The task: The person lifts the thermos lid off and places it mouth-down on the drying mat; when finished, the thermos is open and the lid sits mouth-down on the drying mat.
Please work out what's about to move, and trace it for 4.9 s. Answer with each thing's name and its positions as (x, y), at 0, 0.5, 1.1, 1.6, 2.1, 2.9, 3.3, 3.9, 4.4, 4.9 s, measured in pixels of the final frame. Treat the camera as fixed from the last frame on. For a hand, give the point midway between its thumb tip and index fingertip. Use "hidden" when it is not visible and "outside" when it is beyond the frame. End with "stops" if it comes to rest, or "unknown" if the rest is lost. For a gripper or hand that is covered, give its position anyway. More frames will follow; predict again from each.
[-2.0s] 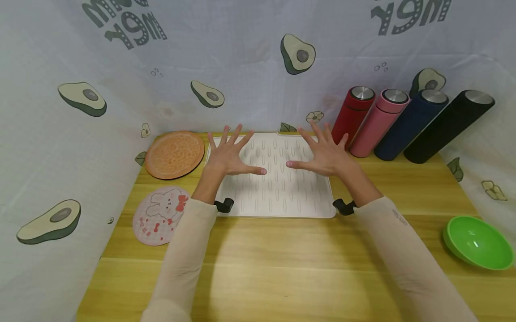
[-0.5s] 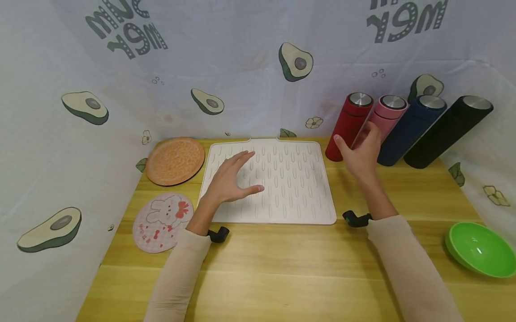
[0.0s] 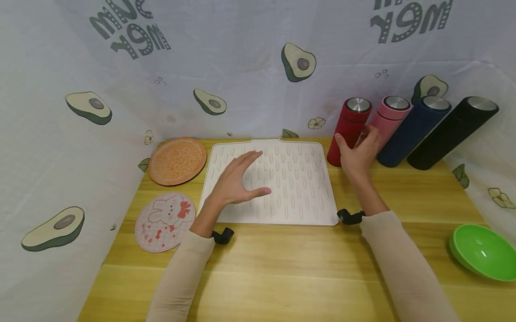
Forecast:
red thermos body: (345, 137) (337, 152) (317, 176) (310, 189) (310, 190) (310, 185) (307, 179) (307, 185) (309, 185) (304, 182)
red thermos lid: (357, 109) (337, 125) (302, 143) (276, 179) (274, 178) (274, 172) (271, 166) (272, 174) (271, 174) (267, 169)
left hand: (275, 171) (283, 166) (286, 162) (293, 181) (289, 178) (288, 171) (285, 164) (284, 173) (283, 173) (280, 165)
right hand: (361, 127) (347, 139) (322, 162) (301, 187) (301, 191) (301, 186) (301, 180) stops

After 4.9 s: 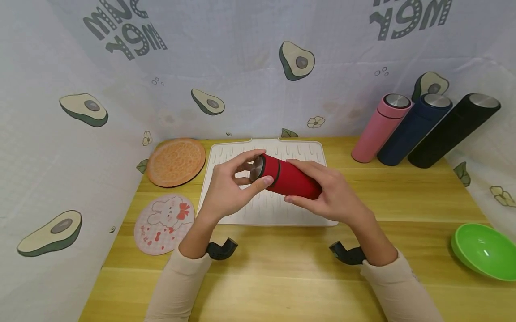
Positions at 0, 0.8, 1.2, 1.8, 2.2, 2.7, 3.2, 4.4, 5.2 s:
red thermos lid: (265, 170) (272, 178) (271, 180) (269, 174) (272, 176) stops
left hand: (278, 166) (283, 179) (281, 181) (278, 172) (281, 177) (281, 179) (279, 171) (282, 178) (278, 172)

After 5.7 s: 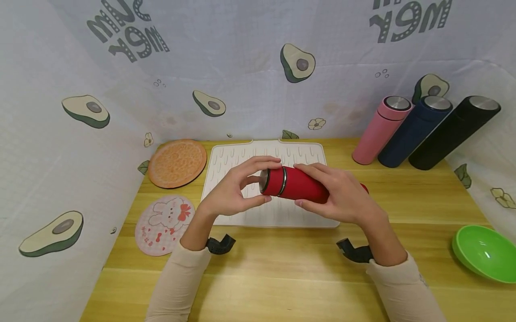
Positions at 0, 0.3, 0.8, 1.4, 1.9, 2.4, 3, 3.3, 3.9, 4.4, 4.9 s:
red thermos body: (311, 186) (311, 186) (311, 182) (312, 167) (339, 141) (344, 131) stops
red thermos lid: (272, 181) (271, 178) (266, 171) (250, 165) (231, 165) (217, 171) (215, 176) stops
left hand: (285, 183) (285, 178) (280, 171) (263, 164) (244, 164) (228, 168) (227, 176) (227, 177) (229, 178) (230, 176) (231, 173)
right hand: (306, 186) (306, 186) (308, 183) (318, 169) (352, 134) (360, 120) (359, 116) (361, 116) (364, 120) (374, 125) (389, 129)

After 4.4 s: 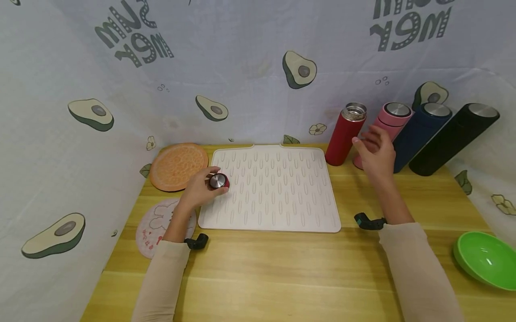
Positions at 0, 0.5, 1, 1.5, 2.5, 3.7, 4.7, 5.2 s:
pink thermos body: (377, 134) (377, 134) (377, 134) (374, 142) (354, 162) (307, 178) (306, 184) (302, 183)
pink thermos lid: (396, 114) (396, 114) (396, 114) (395, 114) (361, 124) (281, 167) (273, 181) (268, 177)
left hand: (232, 179) (233, 177) (240, 175) (249, 174) (268, 170) (287, 173) (286, 181) (282, 176)
right hand: (375, 130) (389, 135) (403, 134) (399, 130) (371, 144) (307, 179) (302, 190) (298, 187)

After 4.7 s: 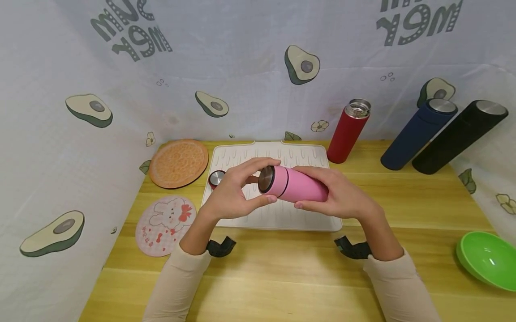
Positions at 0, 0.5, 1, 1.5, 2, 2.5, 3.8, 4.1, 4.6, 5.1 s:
pink thermos body: (308, 188) (303, 185) (299, 182) (304, 185) (304, 186) (302, 182) (306, 183) stops
pink thermos lid: (273, 181) (269, 177) (266, 172) (268, 178) (267, 179) (266, 175) (271, 177) stops
left hand: (288, 181) (283, 176) (280, 169) (281, 180) (281, 182) (279, 173) (283, 176) (283, 173) (284, 180) (283, 174)

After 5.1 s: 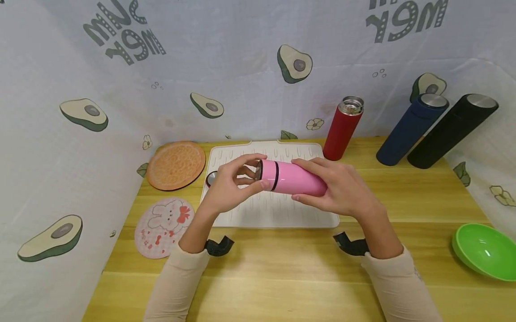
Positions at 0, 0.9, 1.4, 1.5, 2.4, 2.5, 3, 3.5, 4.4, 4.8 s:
pink thermos body: (302, 180) (305, 180) (305, 179) (305, 179) (305, 177) (306, 177) (304, 175) (318, 159) (372, 138) (373, 138)
pink thermos lid: (268, 174) (270, 174) (269, 172) (268, 173) (268, 171) (268, 171) (260, 167) (255, 164) (245, 173) (243, 177)
left hand: (277, 172) (279, 176) (276, 171) (276, 170) (278, 171) (279, 175) (272, 167) (266, 164) (256, 172) (254, 175)
right hand: (305, 182) (306, 181) (306, 181) (306, 181) (307, 178) (307, 179) (308, 178) (324, 163) (387, 129) (390, 130)

